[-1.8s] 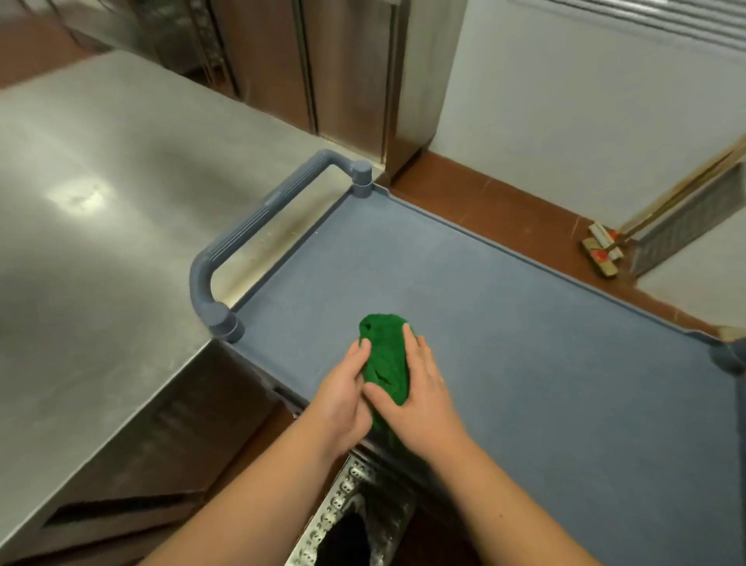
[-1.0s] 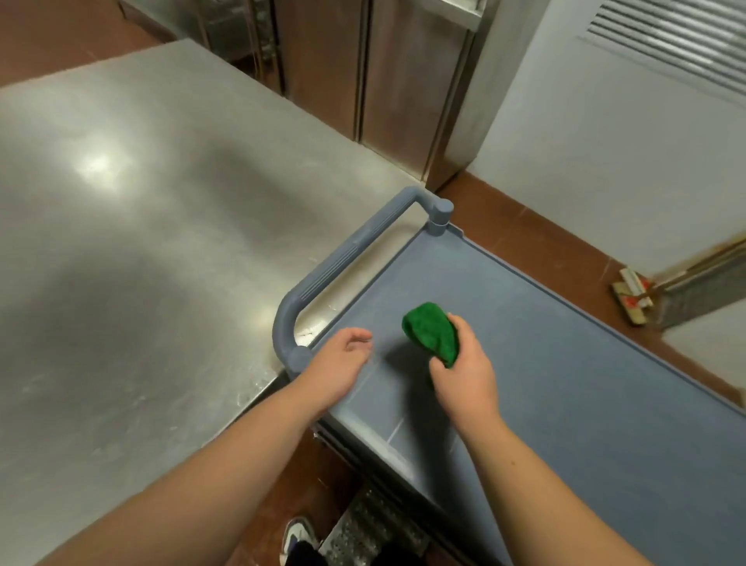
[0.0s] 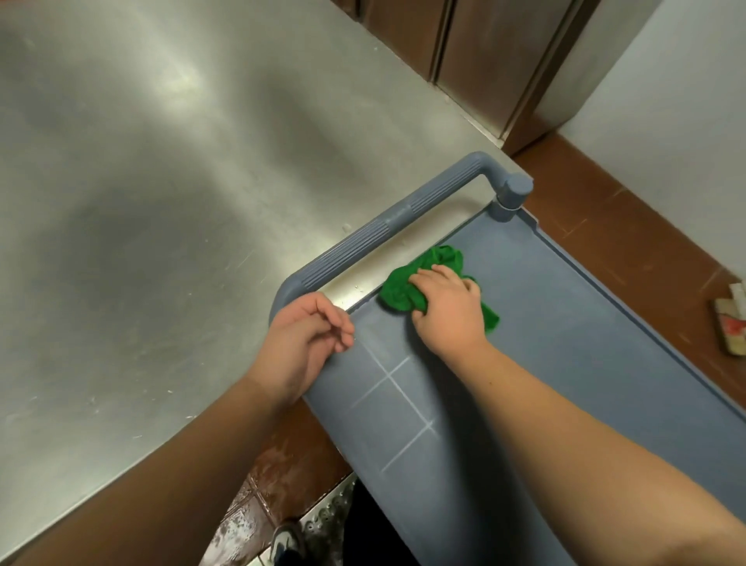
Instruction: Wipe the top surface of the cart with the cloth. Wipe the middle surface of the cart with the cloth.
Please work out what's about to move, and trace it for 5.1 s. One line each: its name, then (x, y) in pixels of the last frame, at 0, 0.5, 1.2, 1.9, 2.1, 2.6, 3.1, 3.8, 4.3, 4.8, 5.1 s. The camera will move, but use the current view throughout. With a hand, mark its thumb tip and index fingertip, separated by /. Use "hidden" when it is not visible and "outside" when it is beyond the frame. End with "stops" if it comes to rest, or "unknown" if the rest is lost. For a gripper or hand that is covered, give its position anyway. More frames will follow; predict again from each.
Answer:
green cloth: (425, 281) (348, 385) outside (365, 507) (378, 494) (394, 473) (391, 465) (430, 404) (464, 349) (436, 374) (379, 442)
left hand: (334, 331)/(338, 326) (239, 414)/(253, 416) (258, 556)/(279, 563) (326, 481)/(339, 489) (331, 480)/(347, 481) (367, 492)/(370, 485) (363, 479)/(366, 475) (363, 478)/(365, 475) (360, 467)/(364, 466) stops
right hand: (418, 316)/(410, 283) (355, 422)/(356, 371) outside (369, 516)/(365, 493) (386, 498)/(373, 485) (398, 484)/(388, 462) (391, 479)/(388, 452) (429, 418)/(433, 393) (465, 356)/(466, 343) (434, 381)/(435, 367) (375, 453)/(373, 431)

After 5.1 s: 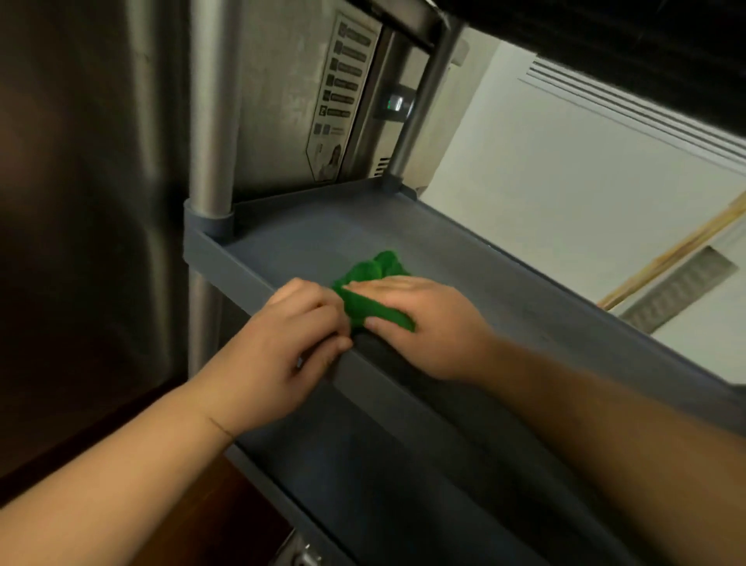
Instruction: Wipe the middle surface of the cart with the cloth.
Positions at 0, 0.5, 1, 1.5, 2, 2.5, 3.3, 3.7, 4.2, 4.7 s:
green cloth: (372, 294) (382, 309) (336, 297) (324, 260) (395, 211) (373, 213) (358, 192) (371, 182) (282, 232) (326, 279)
left hand: (347, 337)/(342, 334) (347, 348)/(304, 311) (318, 334)/(279, 295) (297, 306)/(258, 278) (288, 250)/(269, 273) (285, 249)/(272, 276) (279, 254)/(271, 283) (286, 261)/(277, 289) (295, 266)/(287, 284) (399, 365)/(391, 354)
right hand: (367, 317)/(351, 286) (394, 329)/(372, 292) (342, 319)/(321, 274) (323, 268)/(318, 238) (396, 209)/(396, 206) (371, 207)/(371, 209) (359, 197)/(358, 191) (366, 188)/(375, 184) (278, 258)/(271, 238) (331, 297)/(325, 262)

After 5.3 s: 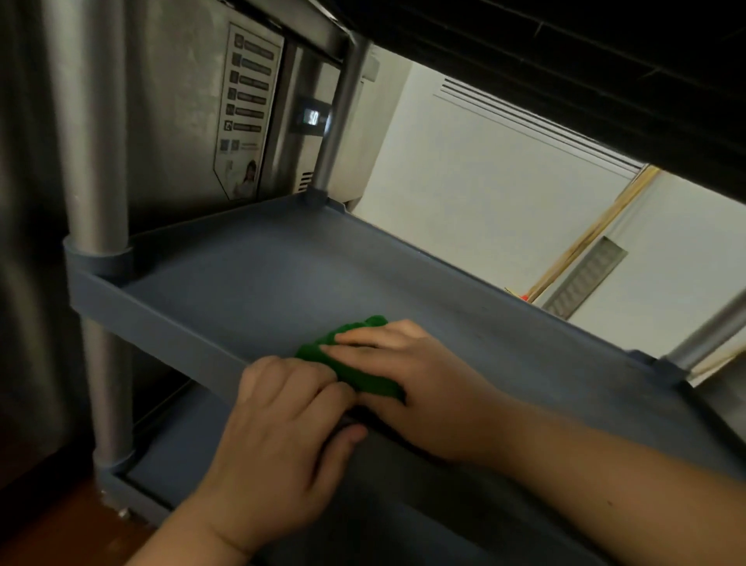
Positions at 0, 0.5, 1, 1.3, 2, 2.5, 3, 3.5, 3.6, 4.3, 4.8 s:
green cloth: (350, 358) (373, 276) (380, 259) (395, 242) (450, 275) (429, 358) (502, 455) (515, 384) (514, 365) (517, 306) (567, 356)
left hand: (357, 415)/(348, 399) (340, 360)/(324, 386) (376, 311)/(377, 273) (373, 317)/(371, 288) (372, 319)/(368, 291) (370, 325)/(366, 295) (374, 328)/(381, 293) (455, 384)/(458, 351) (458, 383)/(461, 350) (482, 383)/(465, 346) (456, 382)/(456, 349)
right hand: (353, 382)/(323, 342) (382, 284)/(372, 262) (387, 266)/(378, 242) (404, 247)/(398, 234) (455, 278)/(447, 263) (439, 382)/(421, 341) (520, 498)/(490, 437) (530, 406)/(509, 368) (527, 382)/(508, 350) (528, 311)/(514, 298) (573, 365)/(560, 344)

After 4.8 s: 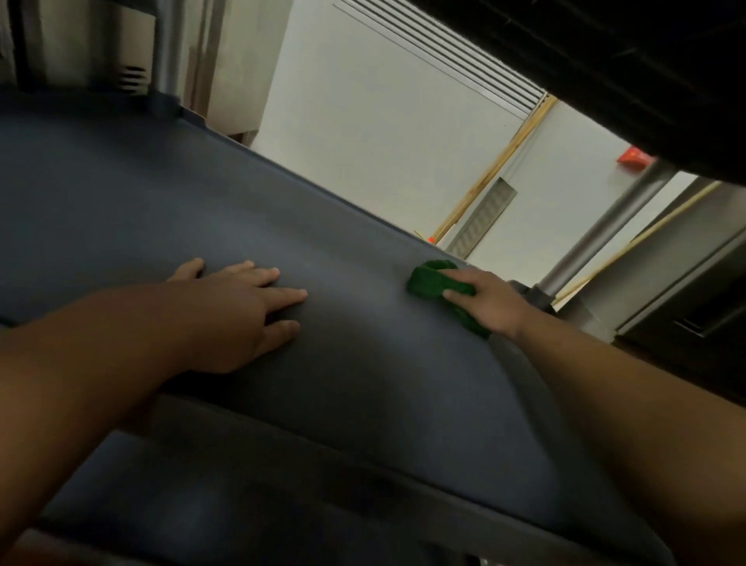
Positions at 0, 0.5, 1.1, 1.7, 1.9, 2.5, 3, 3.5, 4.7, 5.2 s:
green cloth: (438, 284) (457, 440) (434, 420) (418, 263) (420, 251) (459, 362) (545, 456) (484, 312) (584, 479) (539, 388)
left hand: (299, 320)/(308, 284) (302, 321)/(308, 284) (371, 390)/(346, 320) (379, 383)/(354, 312) (370, 389)/(348, 313) (381, 382)/(351, 314) (491, 406)/(469, 345) (472, 429)/(456, 357) (470, 437)/(445, 372) (499, 381)/(497, 350)
right hand: (443, 292)/(433, 273) (474, 477)/(449, 420) (436, 459)/(408, 394) (426, 265)/(416, 250) (430, 251)/(422, 243) (465, 380)/(441, 344) (563, 495)/(527, 434) (495, 313)/(479, 296) (604, 521)/(571, 453) (581, 411)/(540, 374)

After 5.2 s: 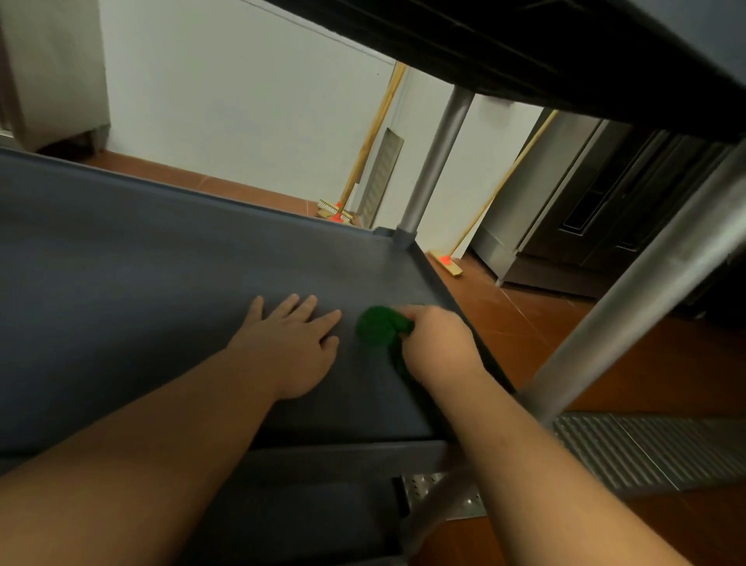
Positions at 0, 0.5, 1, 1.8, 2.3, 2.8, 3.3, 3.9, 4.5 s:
green cloth: (382, 327) (370, 237) (395, 273) (395, 272) (381, 248) (434, 351) (365, 381) (308, 386) outside
left hand: (337, 332)/(341, 303) (336, 335)/(344, 299) (342, 345)/(345, 311) (338, 340)/(344, 309) (342, 335)/(347, 303) (335, 335)/(343, 309) (302, 367)/(341, 311) outside outside
right hand: (418, 336)/(383, 314) (377, 242)/(378, 238) (411, 287)/(411, 282) (402, 287)/(406, 274) (390, 260)/(392, 251) (449, 386)/(443, 354) (378, 400)/(357, 344) (324, 403)/(293, 357) outside

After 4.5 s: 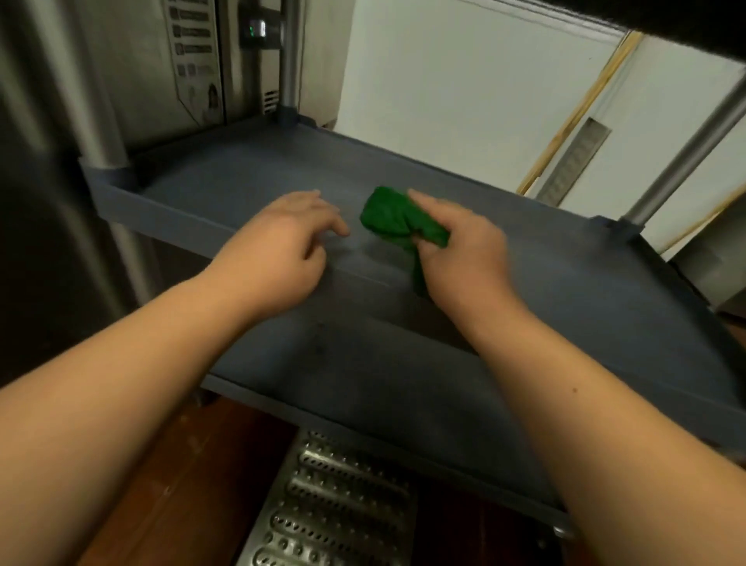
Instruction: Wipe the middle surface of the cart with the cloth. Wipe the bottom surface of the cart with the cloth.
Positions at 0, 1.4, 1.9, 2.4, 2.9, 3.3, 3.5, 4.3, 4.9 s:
green cloth: (402, 222) (533, 439) (465, 428) (530, 442) (419, 419) (488, 431) (542, 440) (324, 392) (346, 405)
left hand: (315, 242)/(347, 223) (368, 454)/(380, 411) (375, 453)/(386, 421) (384, 446)/(393, 408) (360, 438)/(371, 400) (374, 443)/(384, 407) (370, 444)/(380, 410) (287, 418)/(294, 383) (278, 436)/(294, 398)
right hand: (424, 238)/(409, 192) (546, 470)/(540, 424) (470, 449)/(466, 409) (534, 471)/(534, 427) (422, 442)/(409, 404) (498, 458)/(488, 415) (544, 469)/(547, 431) (329, 411)/(322, 377) (367, 428)/(336, 403)

